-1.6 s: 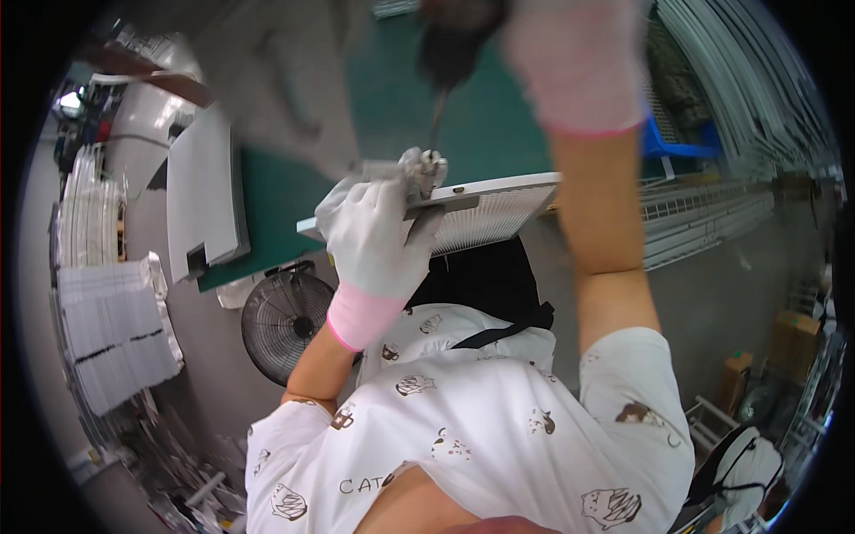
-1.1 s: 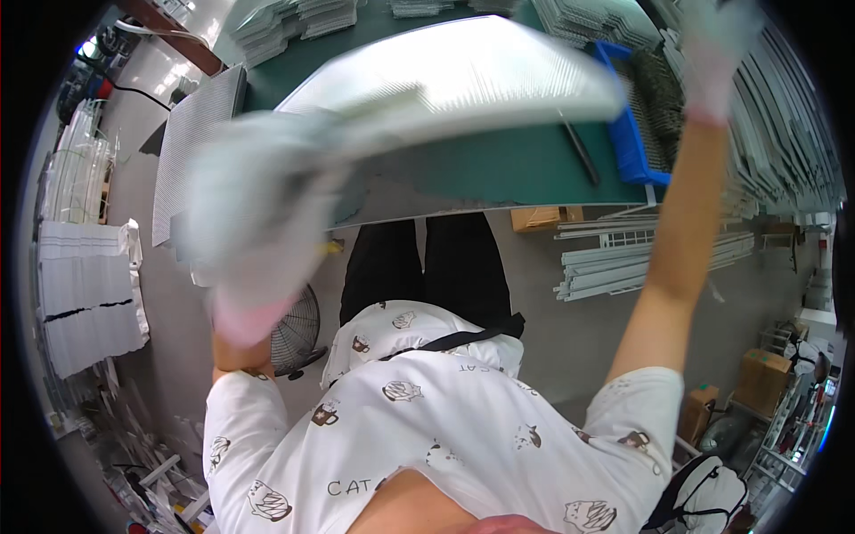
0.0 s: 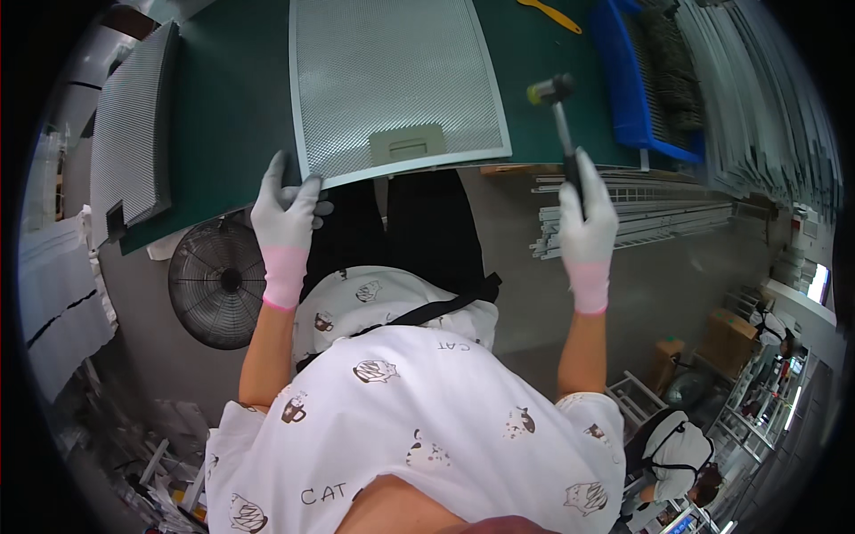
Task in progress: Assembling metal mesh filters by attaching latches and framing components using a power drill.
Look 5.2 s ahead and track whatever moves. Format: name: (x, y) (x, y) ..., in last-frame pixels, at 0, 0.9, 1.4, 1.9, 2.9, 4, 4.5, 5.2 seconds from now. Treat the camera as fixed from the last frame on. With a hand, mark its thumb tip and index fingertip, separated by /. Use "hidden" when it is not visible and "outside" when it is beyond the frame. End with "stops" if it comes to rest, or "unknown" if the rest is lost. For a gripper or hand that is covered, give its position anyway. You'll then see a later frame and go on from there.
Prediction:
black-handled mallet: (565, 136) (579, 85) stops
notched metal mesh sheet: (130, 133) (130, 133) (130, 133) (130, 133) (125, 140) (268, 104) (387, 63) hidden
notched metal mesh sheet: hidden hidden outside outside outside outside (411, 49) (394, 73)
left hand: (311, 181)/(280, 157) (316, 182)/(324, 169) (100, 214)/(73, 206) (87, 214)/(90, 204) (122, 230)/(98, 215) (187, 203)/(139, 167) (315, 129)/(291, 135) (316, 119)/(303, 102)
right hand: (568, 186)/(579, 151) (567, 139)/(545, 123) unknown

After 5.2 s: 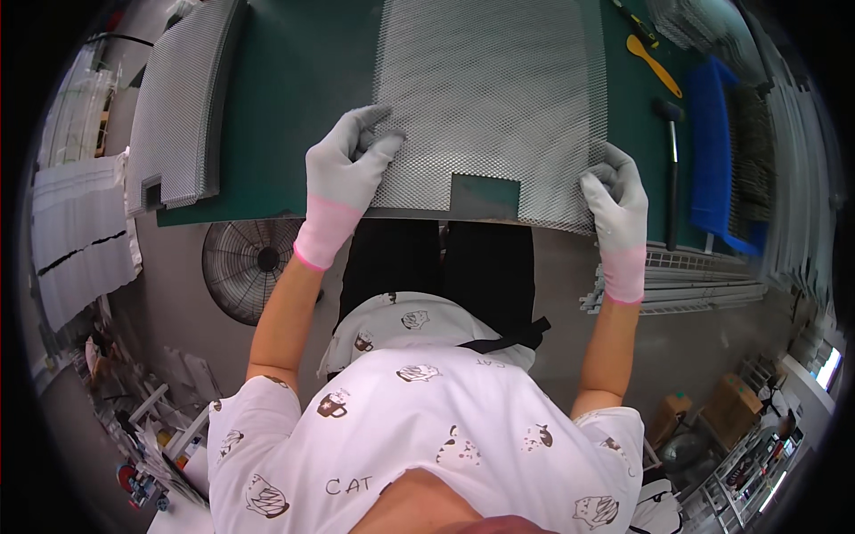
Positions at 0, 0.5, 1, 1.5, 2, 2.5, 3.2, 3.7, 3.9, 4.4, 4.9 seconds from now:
notched metal mesh sheet: hidden hidden outside outside outside (489, 81) stops
left hand: (396, 136)/(383, 111) (397, 149)/(383, 122) (403, 159)/(437, 126) (412, 137)/(437, 105) (366, 106)/(364, 68) (410, 99)/(379, 66) (408, 111)/(382, 71) (415, 106)/(414, 60) (426, 114)/(440, 110) (448, 105)/(447, 106) (438, 102)/(432, 105)
right hand: (585, 173)/(598, 149) (570, 176)/(588, 149) (575, 149)/(588, 131) unknown

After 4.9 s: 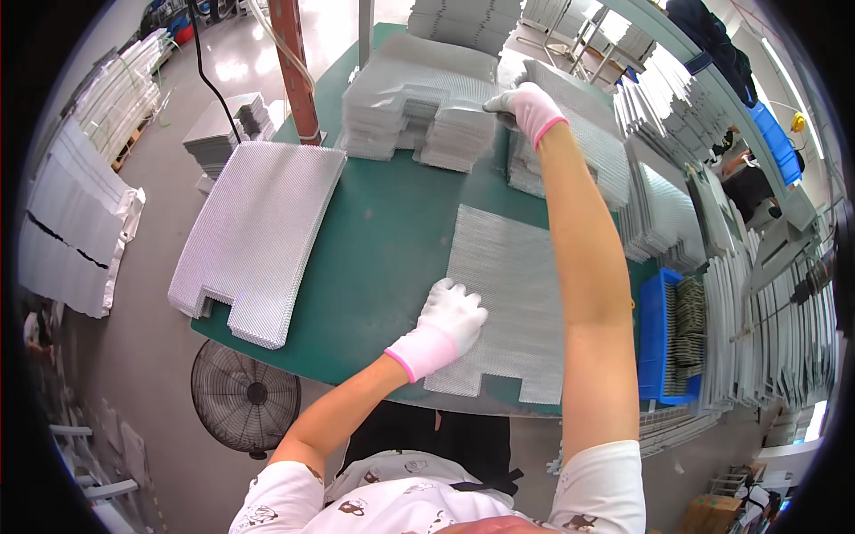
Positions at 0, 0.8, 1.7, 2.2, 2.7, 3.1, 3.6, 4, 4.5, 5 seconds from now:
notched metal mesh sheet: (421, 77) (430, 71) (557, 222) (536, 323) (541, 261) (552, 214) (570, 229) (681, 179) (641, 316) (662, 321)
notched metal mesh sheet: hidden hidden hidden hidden hidden (462, 210) (433, 121) (282, 175) (247, 125) (402, 77)
left hand: (474, 321)/(468, 322) (479, 323)/(472, 322) (353, 292)/(398, 269) (409, 291)/(464, 287) (442, 260)/(405, 200) (344, 75)/(362, 71) outside/(369, 1) (243, 74)/(238, 91) (196, 98)/(199, 119) (335, 56)/(356, 39)
right hand: (479, 105)/(493, 111) (473, 91)/(485, 86) (621, 309)/(629, 287) (591, 375)/(597, 362) (586, 361)/(594, 349) (607, 331)/(617, 316) (652, 338)/(653, 293) (703, 303)/(699, 262) (731, 329)/(722, 302) (731, 389)/(742, 360)

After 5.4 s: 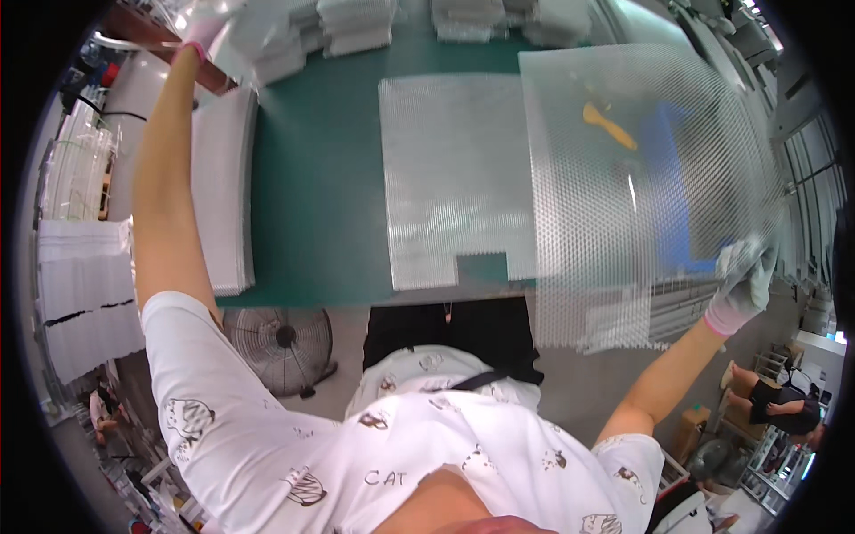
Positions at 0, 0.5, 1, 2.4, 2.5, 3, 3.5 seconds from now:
notched metal mesh sheet: (641, 194) (495, 215) (504, 194) (497, 214) (495, 211) (499, 194) (502, 194)
left hand: outside (425, 179)/(419, 158) (374, 141)/(381, 128) (436, 184)/(412, 155) (436, 188)/(412, 158) (436, 192)/(418, 159) (435, 195)/(416, 166)
right hand: (758, 289)/(771, 247) (625, 234)/(624, 206) (536, 269)/(540, 246) (593, 215)/(598, 195) (581, 216)/(590, 195) (572, 221)/(581, 201) (568, 223)/(580, 203)

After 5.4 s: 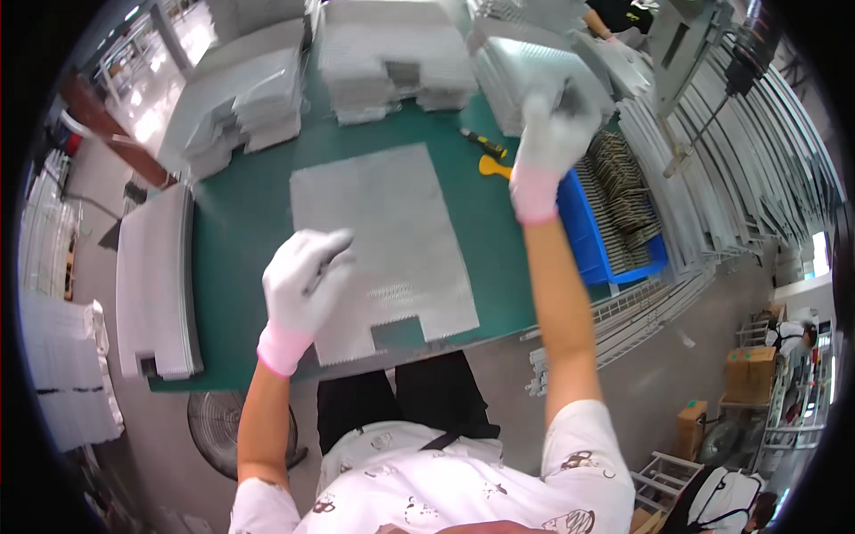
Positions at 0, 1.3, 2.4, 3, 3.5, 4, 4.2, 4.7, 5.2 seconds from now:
notched metal mesh sheet: (534, 69) (384, 246) (388, 245) (401, 242) (388, 280) (395, 286) stops
gray-beige latch: hidden hidden hidden hidden (512, 360) (458, 390) (436, 397) (414, 397) (413, 392)
left hand: (343, 257)/(343, 229) (340, 294)/(298, 261) (343, 303)/(312, 256) (338, 329)/(359, 291) (367, 347)/(382, 321) (394, 410)/(396, 403) (383, 378)/(397, 373) (384, 368)/(397, 370) (387, 365)/(397, 365)
right hand: (522, 95)/(563, 82) (478, 272)/(481, 255) (402, 356)/(394, 292) (655, 232)/(659, 211) (548, 377)/(535, 342) (461, 395)/(463, 382) (435, 403)/(437, 389) (408, 403)/(417, 394) (418, 398)/(425, 391)

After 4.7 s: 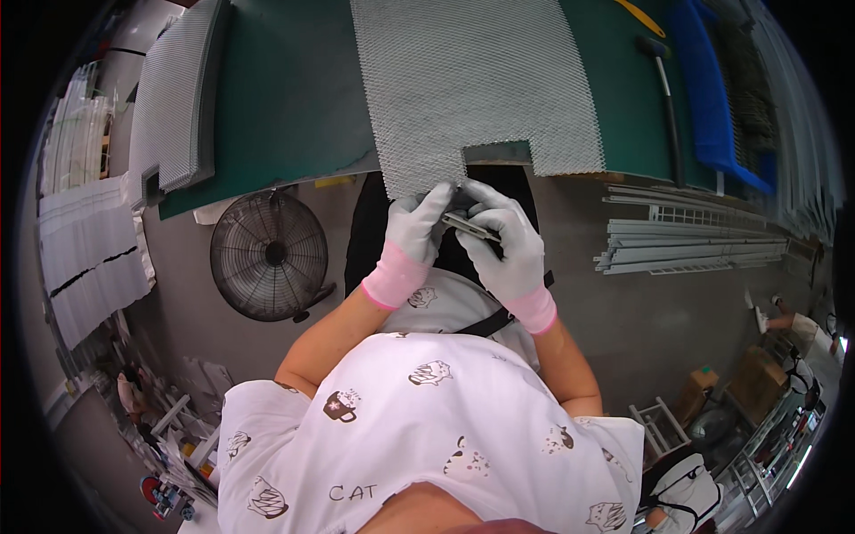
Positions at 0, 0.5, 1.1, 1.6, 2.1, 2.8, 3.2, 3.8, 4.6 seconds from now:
gray-beige latch: (472, 227) (472, 221) (501, 201) (501, 193) (525, 203) (502, 197) (503, 190) (497, 187) (504, 190)
left hand: (440, 185)/(455, 192) (445, 180)/(457, 186) (446, 181)/(447, 176) (446, 181)/(444, 173) (517, 189)/(524, 176) (522, 163)/(528, 154) (511, 155)/(529, 148) (439, 178)/(468, 138) (450, 200)/(472, 160)
right hand: (462, 235)/(477, 222) (476, 231)/(487, 222) (512, 206)/(500, 200) (510, 198)/(499, 192) (504, 202)/(496, 194) (509, 195)/(498, 192) (508, 185)/(496, 183) (513, 179)/(493, 183) (523, 184)/(501, 187)

